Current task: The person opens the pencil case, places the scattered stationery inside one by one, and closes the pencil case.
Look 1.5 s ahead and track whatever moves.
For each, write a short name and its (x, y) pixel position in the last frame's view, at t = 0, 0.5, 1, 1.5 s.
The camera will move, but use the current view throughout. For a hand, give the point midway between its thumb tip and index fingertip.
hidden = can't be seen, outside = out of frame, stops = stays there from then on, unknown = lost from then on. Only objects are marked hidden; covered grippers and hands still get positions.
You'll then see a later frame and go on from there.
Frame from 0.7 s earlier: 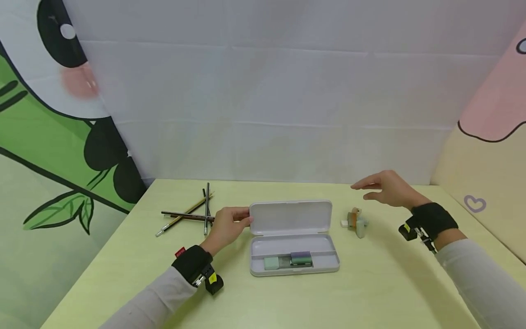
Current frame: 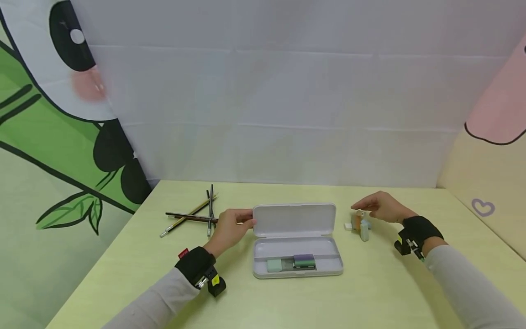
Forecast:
beige eraser: (360, 213) (362, 221) (362, 232) hidden
left hand: (249, 217) (246, 222) (237, 233) unknown
right hand: (354, 211) (353, 222) (355, 231) unknown

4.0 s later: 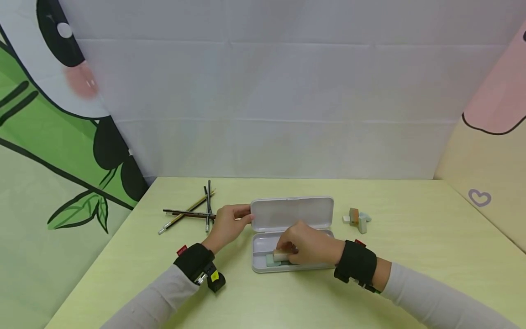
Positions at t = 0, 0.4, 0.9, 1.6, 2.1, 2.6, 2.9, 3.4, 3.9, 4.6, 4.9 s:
beige eraser: (281, 256) (282, 256) (282, 255) (276, 269) stops
brown eraser: (354, 215) (354, 215) (354, 215) (354, 215) (354, 215) (347, 244) (348, 244) (346, 232) (341, 212) (281, 221) (252, 245)
left hand: (248, 212) (248, 212) (248, 211) (248, 211) (243, 219) (239, 223) stops
right hand: (274, 253) (275, 255) (277, 254) (320, 216) (343, 220) (343, 232) (345, 233) (341, 226) (335, 204) (275, 219) (246, 244)

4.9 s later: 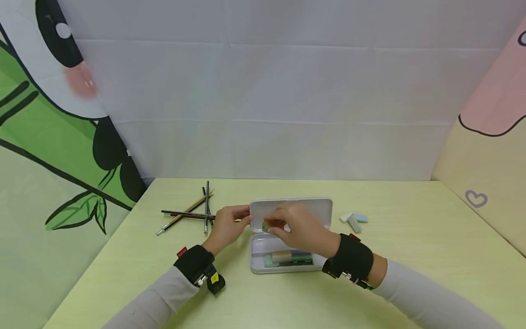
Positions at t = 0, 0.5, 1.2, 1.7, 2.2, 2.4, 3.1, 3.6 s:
brown eraser: (267, 226) (260, 244) (261, 247) hidden hidden hidden (265, 252) (265, 252)
right hand: (259, 227) (251, 250) (251, 253) (254, 254) (253, 257) (254, 256) (307, 221) unknown

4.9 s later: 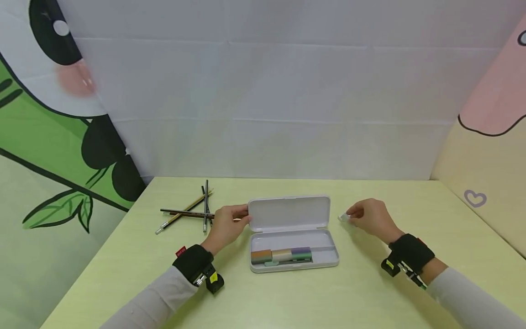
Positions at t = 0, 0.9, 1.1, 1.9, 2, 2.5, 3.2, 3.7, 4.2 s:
pale green eraser: (346, 218) (320, 243) (318, 247) (315, 249) (315, 249) (314, 256) stops
light blue eraser: (359, 216) (359, 216) (359, 216) (359, 216) (359, 216) (359, 216) (358, 209) (357, 223) (344, 231)
right hand: (340, 218) (314, 244) (312, 246) (309, 248) (309, 248) (318, 232) (348, 209) (350, 223) (337, 232)

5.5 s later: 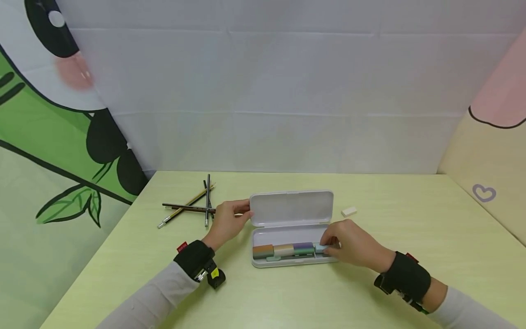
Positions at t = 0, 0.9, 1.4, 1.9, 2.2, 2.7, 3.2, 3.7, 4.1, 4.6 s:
light blue eraser: (322, 249) (322, 250) (318, 265) stops
white eraser: (348, 211) (348, 211) (348, 211) (348, 211) (345, 226) (342, 233) (330, 243) (320, 258) (314, 267) (313, 268)
left hand: (247, 207) (246, 207) (242, 214) stops
right hand: (316, 249) (314, 248) (334, 218) (340, 224) (340, 224) (337, 231) (326, 244) (318, 257) (312, 265) (313, 263)

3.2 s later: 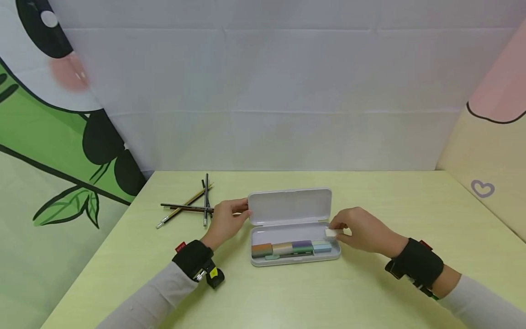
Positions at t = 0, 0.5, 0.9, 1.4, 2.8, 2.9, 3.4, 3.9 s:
white eraser: (332, 233) (323, 248) (317, 256) (316, 257) (321, 260) stops
right hand: (327, 234) (319, 247) (314, 255) (315, 253) (325, 226) (328, 219) (317, 208) (319, 216)

